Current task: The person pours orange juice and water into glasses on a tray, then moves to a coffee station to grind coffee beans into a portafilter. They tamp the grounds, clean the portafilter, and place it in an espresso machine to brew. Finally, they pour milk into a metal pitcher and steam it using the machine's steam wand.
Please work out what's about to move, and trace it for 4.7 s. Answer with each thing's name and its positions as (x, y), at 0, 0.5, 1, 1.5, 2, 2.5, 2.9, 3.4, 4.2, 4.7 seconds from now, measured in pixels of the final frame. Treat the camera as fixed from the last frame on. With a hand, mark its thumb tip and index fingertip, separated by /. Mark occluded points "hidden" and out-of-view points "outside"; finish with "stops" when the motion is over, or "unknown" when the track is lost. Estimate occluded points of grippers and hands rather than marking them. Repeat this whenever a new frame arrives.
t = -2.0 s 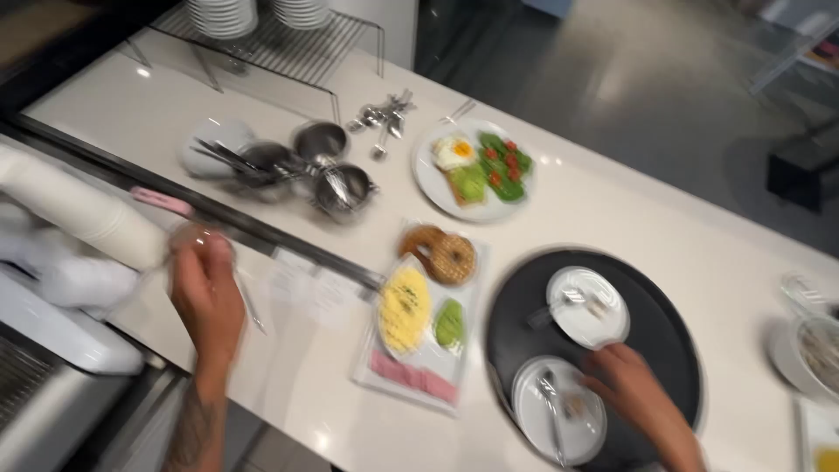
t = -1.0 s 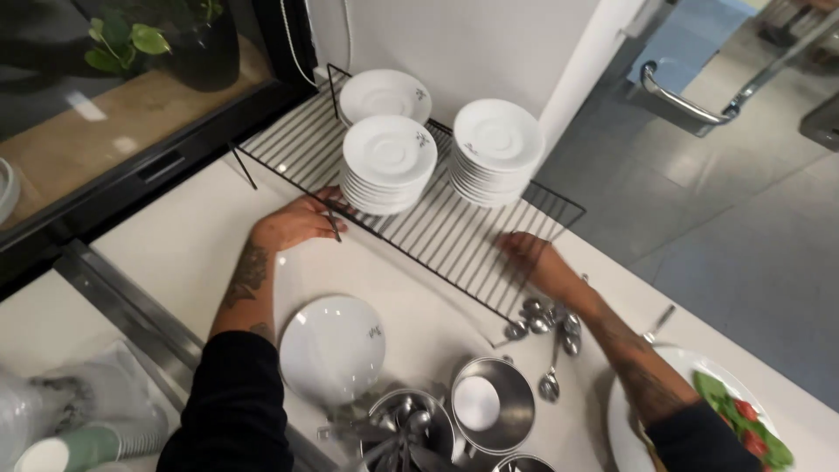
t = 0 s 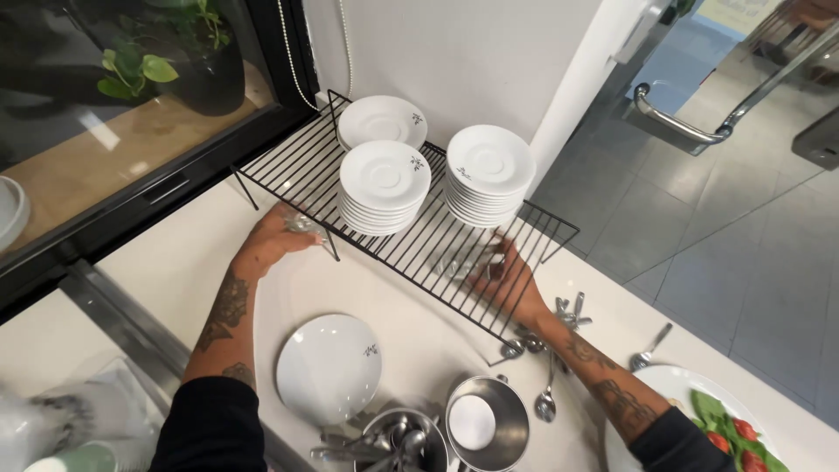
small clear glass: (465, 266) (519, 305) outside outside outside stops
small clear glass: (302, 224) (247, 240) outside outside outside outside outside stops
small clear glass: (300, 219) (243, 234) outside outside outside outside outside outside outside outside
left hand: (317, 241)/(307, 212) (285, 254)/(225, 242) outside outside outside outside outside outside outside outside
right hand: (479, 277)/(491, 242) (502, 323)/(524, 283) outside outside outside unknown

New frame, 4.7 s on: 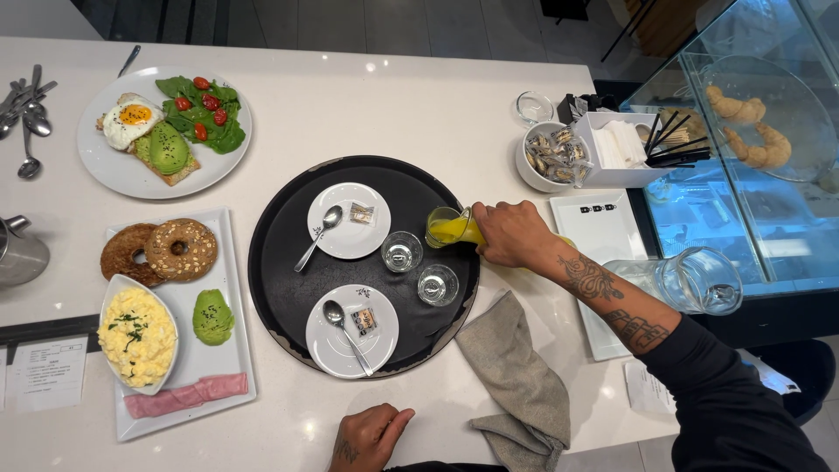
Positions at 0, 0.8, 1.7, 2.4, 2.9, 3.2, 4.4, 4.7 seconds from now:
small clear glass: (401, 252) (401, 252) (401, 252) (401, 252) (406, 249) (457, 250) (528, 307) (529, 308)
glass carafe of orange juice: (490, 235) (498, 242) (618, 205) stops
clear glass water pitcher: (675, 283) (675, 283) (675, 283) (675, 283) (660, 281) (672, 282) (637, 290) (640, 289)
left hand: (409, 418)/(395, 427) (408, 414)/(395, 427) (440, 328)/(404, 289) (400, 287)/(360, 242) (409, 273)/(390, 236) (454, 278)/(436, 231) (525, 339)/(510, 283) (528, 341)/(511, 284)
right hand: (481, 250)/(486, 218) (474, 249)/(485, 214) (616, 184)/(658, 182) (646, 304)/(702, 326) (642, 277)/(696, 273) (641, 282)/(718, 260) (587, 315)/(639, 256) (589, 314)/(643, 253)

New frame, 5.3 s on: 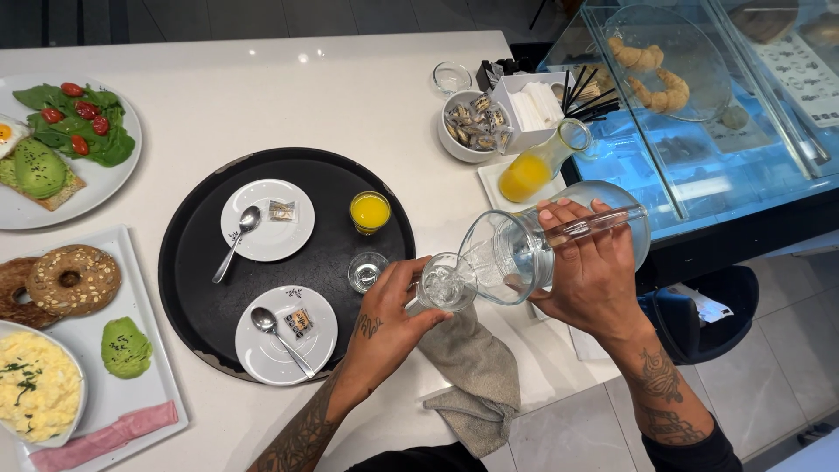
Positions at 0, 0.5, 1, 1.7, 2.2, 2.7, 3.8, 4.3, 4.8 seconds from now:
small clear glass: (446, 282) (440, 282) (415, 272) (311, 249) (319, 249) stops
clear glass water pitcher: (551, 244) (540, 241) (491, 241) (442, 241) (436, 244) (437, 244) (433, 246) (433, 248) (427, 253)
left hand: (451, 316)/(430, 261) (444, 317)/(426, 261) (423, 308)/(402, 251) (323, 274)/(298, 239) (327, 273)/(305, 235) (294, 350)/(291, 365) (294, 408)/(290, 430) stops
right hand: (509, 277)/(544, 209) (504, 275)/(539, 208) (462, 274)/(514, 203) (425, 276)/(453, 210) (422, 276)/(433, 218) (426, 272)/(431, 216) (420, 270)/(422, 218) (420, 272)/(422, 218) (410, 279)/(427, 218)

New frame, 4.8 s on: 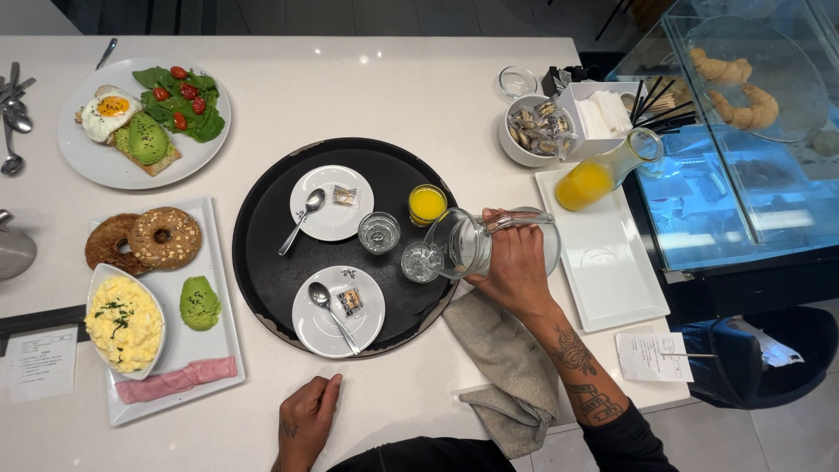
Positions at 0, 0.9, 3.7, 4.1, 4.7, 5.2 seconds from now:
clear glass water pitcher: (489, 244) (642, 224) hidden hidden hidden hidden
left hand: (338, 379)/(333, 401) (330, 380)/(327, 390) outside unknown
right hand: (462, 272)/(487, 213) (631, 225)/(682, 204) unknown

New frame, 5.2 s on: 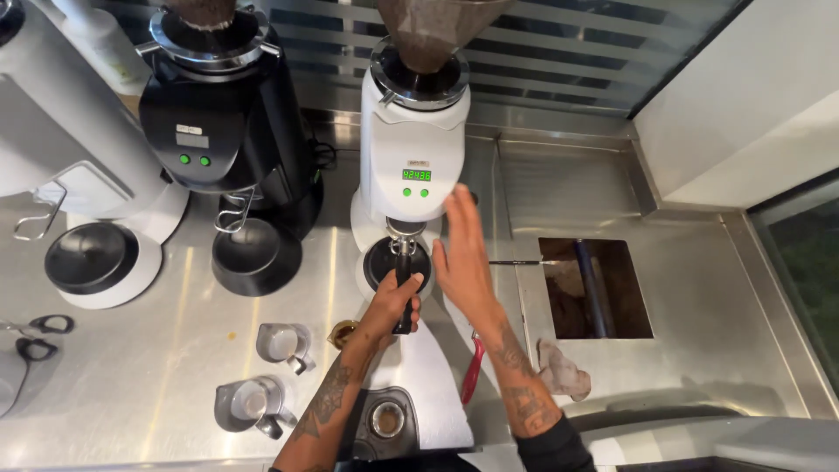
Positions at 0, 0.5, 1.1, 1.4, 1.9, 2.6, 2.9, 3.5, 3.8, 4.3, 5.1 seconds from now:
right hand: (437, 242)/(449, 194) (397, 230)/(446, 185) (390, 223)/(411, 204) (391, 221)/(408, 207) (391, 220)/(416, 206) (390, 220)/(417, 202) (391, 220)/(419, 203) (391, 218)/(416, 201) (390, 219)/(412, 202) stops

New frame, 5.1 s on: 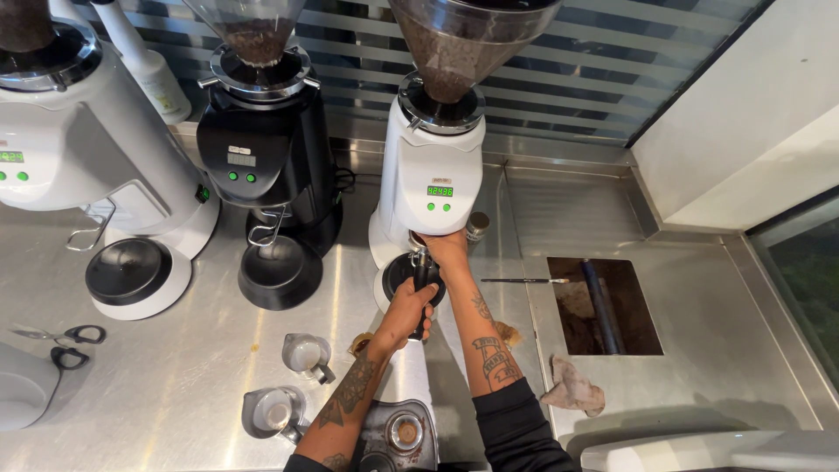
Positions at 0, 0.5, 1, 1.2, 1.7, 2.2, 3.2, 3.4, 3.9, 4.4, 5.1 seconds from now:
portafilter with black handle: (422, 271) (414, 272) (392, 292) (396, 324) (403, 368) (412, 378) (409, 372) (408, 376) (378, 359) (478, 323) (570, 288)
coffee tamper with wooden handle: (406, 430) (406, 430) (406, 430) (407, 425) (498, 353) (437, 328) (427, 330) (424, 335) (441, 385) (416, 427) hidden
left hand: (435, 284)/(433, 291) (426, 285)/(423, 291) (401, 320)/(395, 327) (402, 358)/(393, 369) (405, 411)/(397, 418) (416, 416)/(405, 426) (416, 415)/(414, 419) (417, 416)/(414, 421) (378, 405)/(375, 407) (470, 363)/(463, 363) (562, 320)/(558, 321)
right hand: (412, 227)/(429, 214) (468, 273)/(495, 254) (417, 461)/(419, 400) (405, 447)/(409, 418) (497, 352)/(501, 345) (432, 325)/(447, 318) (420, 337)/(437, 322) (417, 340)/(433, 327) (434, 395)/(453, 376) (440, 430)/(463, 393) (651, 279)/(655, 284)

